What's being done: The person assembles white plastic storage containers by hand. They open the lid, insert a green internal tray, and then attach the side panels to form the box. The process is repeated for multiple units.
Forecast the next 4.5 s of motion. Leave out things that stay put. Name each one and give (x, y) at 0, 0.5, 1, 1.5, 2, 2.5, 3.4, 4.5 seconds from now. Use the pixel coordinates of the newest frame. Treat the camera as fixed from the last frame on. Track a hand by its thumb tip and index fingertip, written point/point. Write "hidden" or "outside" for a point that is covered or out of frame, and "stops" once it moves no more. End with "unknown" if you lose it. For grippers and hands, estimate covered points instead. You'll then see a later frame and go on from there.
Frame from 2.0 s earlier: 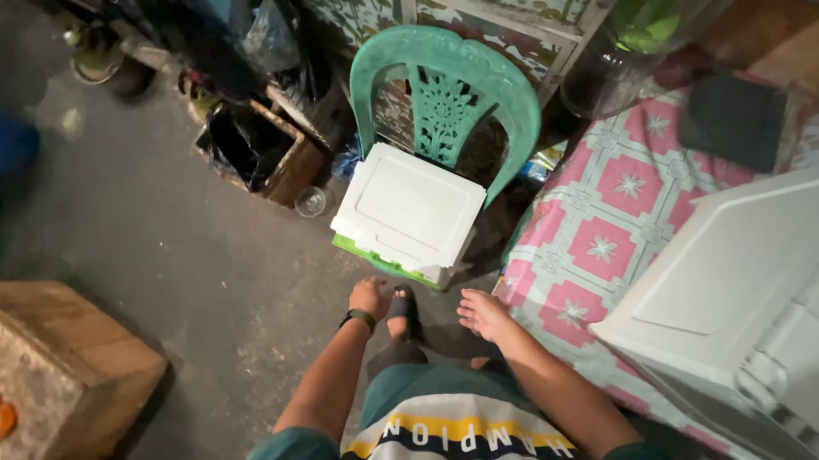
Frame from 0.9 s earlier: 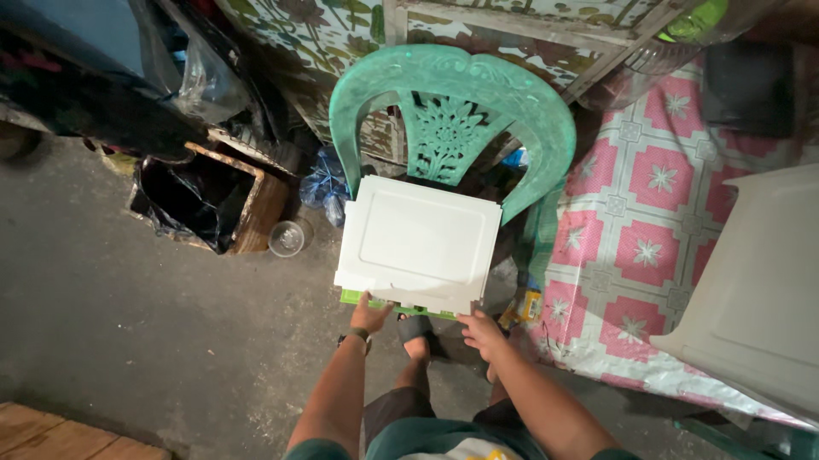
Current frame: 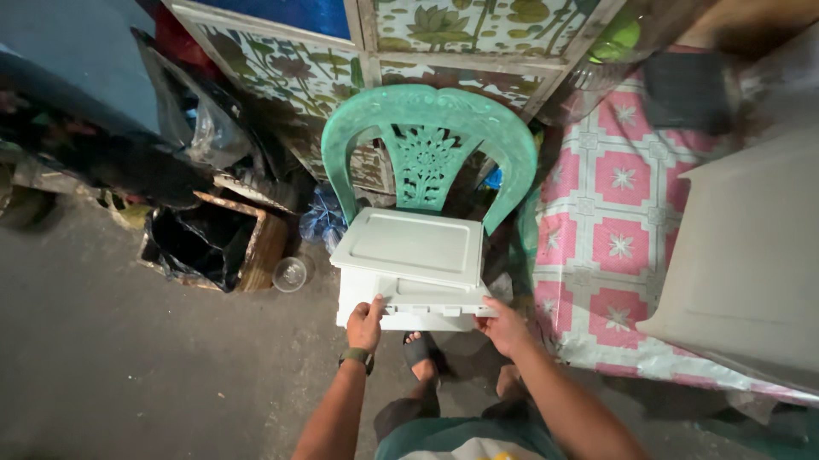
white plastic side panel with tabs: (433, 284) (441, 284) (466, 296) (479, 325) (502, 330) (557, 339) outside outside
left hand: (380, 295)/(382, 314) (366, 301)/(375, 318) (379, 307)/(387, 321) (406, 312)/(417, 330) (447, 324)/(450, 341) (494, 329)/(495, 339) (752, 417)/(729, 404) outside/(598, 440)
right hand: (482, 290)/(473, 293) (495, 288)/(495, 292) (523, 315)/(518, 310) (524, 337)/(521, 332) (543, 346)/(541, 342) (620, 374)/(615, 363) outside outside

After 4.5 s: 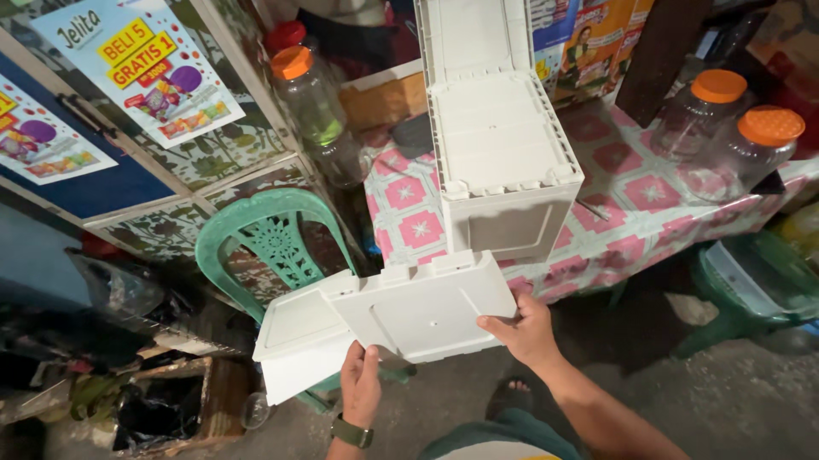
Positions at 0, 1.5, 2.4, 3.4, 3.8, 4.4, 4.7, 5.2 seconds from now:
white plastic side panel with tabs: (427, 313) (702, 86) (595, 125) (546, 139) (547, 141) (561, 130) (577, 118) (574, 125)
partly assembled white plastic storage box: (496, 147) (531, 126) (566, 204) stops
left hand: (372, 348)/(376, 336) (514, 212)/(472, 193) (512, 176)/(496, 157) (501, 187)/(491, 188) (501, 188)/(493, 189) (507, 154)/(483, 145) (539, 75)/(503, 61) (537, 64)/(524, 79)
right hand: (483, 317)/(492, 303) (733, 134)/(727, 122) (651, 133)/(652, 119) (608, 129)/(604, 119) (607, 132)/(603, 122) (609, 131)/(606, 122) (609, 134)/(607, 124) (608, 138)/(607, 128)

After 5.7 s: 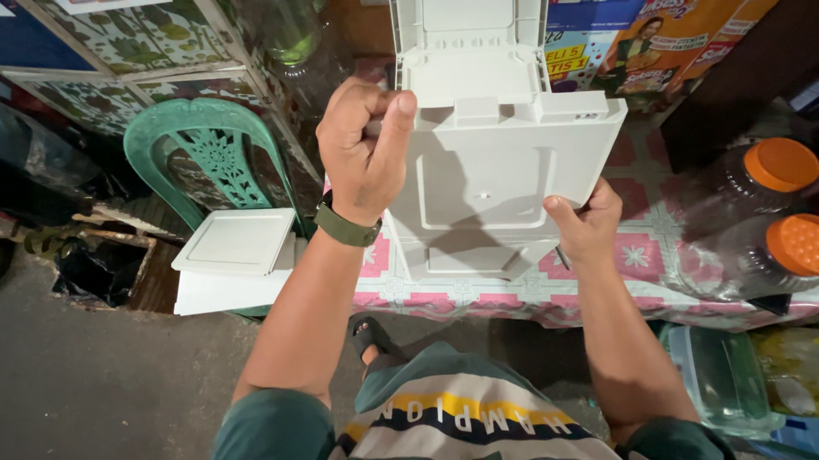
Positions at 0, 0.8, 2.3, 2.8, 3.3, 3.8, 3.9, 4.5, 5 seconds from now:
left hand: (411, 98)/(396, 112) (591, 111)/(560, 77) (545, 89)/(489, 120) (505, 114)/(498, 121) (507, 111)/(496, 120) (469, 78)/(452, 56) (399, 90)/(366, 54) (392, 149)/(390, 125) (400, 147)/(396, 124)
right hand: (549, 196)/(560, 178) (578, 122)/(566, 111) (726, 30)/outside (503, 66)/(475, 11) (483, 58)/(460, 44) (496, 51)/(467, 45) (491, 63)/(467, 56) (471, 108)/(461, 74) (477, 121)/(493, 76)

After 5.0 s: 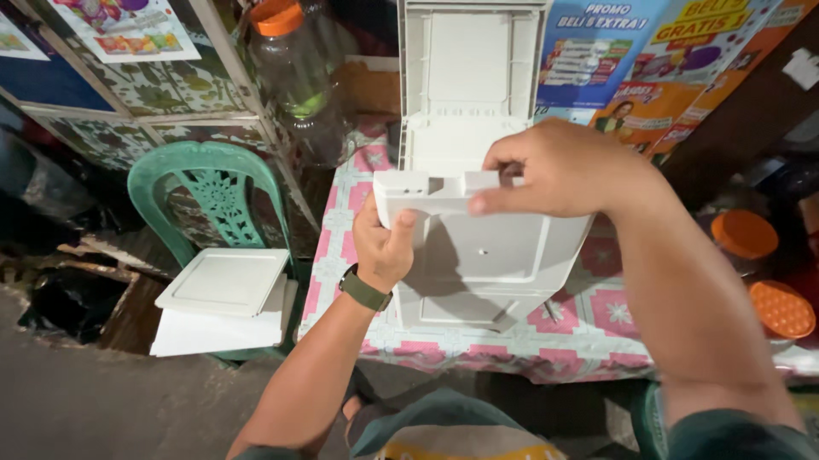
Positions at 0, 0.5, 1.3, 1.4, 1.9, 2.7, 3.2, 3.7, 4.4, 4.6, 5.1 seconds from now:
white plastic side panel with tabs: (482, 236) (480, 242) (478, 238) (477, 239) (443, 229) (429, 233) stops
partly assembled white plastic storage box: (466, 304) (466, 304) (466, 304) (466, 304) (495, 161) (485, 166) stops
left hand: (410, 208)/(406, 188) (408, 206)/(408, 186) (405, 204)/(404, 186) (404, 204)/(405, 186) (363, 177)/(373, 163) (347, 211)/(354, 228) (351, 218)/(365, 200) (352, 220)/(368, 205) (351, 220)/(363, 221) (348, 216)/(356, 227) (351, 216)/(357, 229)
right hand: (483, 193)/(496, 157) (474, 197)/(480, 174) (546, 260)/(545, 242) (547, 260)/(547, 242) (508, 266)/(519, 250) (497, 270)/(509, 255) (496, 269)/(509, 255) (500, 271)/(512, 256) (500, 274)/(514, 260) (514, 275)/(522, 259) (530, 244)/(531, 223)

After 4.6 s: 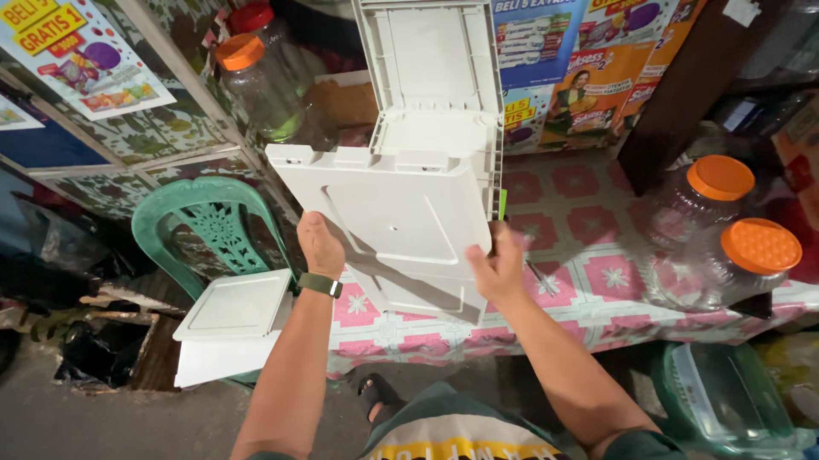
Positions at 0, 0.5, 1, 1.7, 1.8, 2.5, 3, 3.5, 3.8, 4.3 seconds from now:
white plastic side panel with tabs: (390, 220) (393, 222) (397, 224) (433, 216) (452, 217) (504, 168) (514, 146) (517, 145) (523, 134) (526, 127)
partly assembled white plastic storage box: (438, 143) (438, 148) (435, 147) (402, 143) (391, 149) (389, 191) (392, 183) (405, 188) (400, 183) (398, 204)
left hand: (311, 216)/(325, 226) (314, 215)/(326, 227) (319, 222)/(333, 207) (359, 248)/(361, 235) (380, 259)/(378, 242) (463, 252)/(447, 244) (487, 246)/(467, 219) (321, 167)/(304, 162) (316, 175)/(310, 163) (310, 235)/(300, 225)
right hand: (474, 245)/(482, 230) (493, 217)/(495, 198) (513, 222)/(511, 201) (506, 221)/(498, 215) (519, 210)/(508, 198) (540, 136)/(559, 115) (451, 145)/(472, 118) (469, 151)/(474, 132) (471, 149)/(480, 128) (516, 140)/(533, 112)

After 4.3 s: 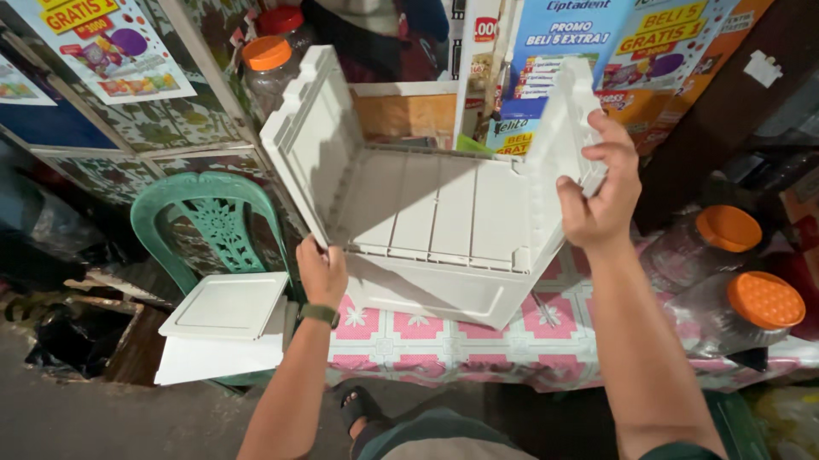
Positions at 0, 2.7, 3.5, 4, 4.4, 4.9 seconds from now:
left hand: (332, 246)/(322, 234) (491, 247)/(484, 217) (489, 247)/(482, 220) (488, 247)/(480, 220) (489, 243)/(483, 219) (337, 240)/(316, 240)

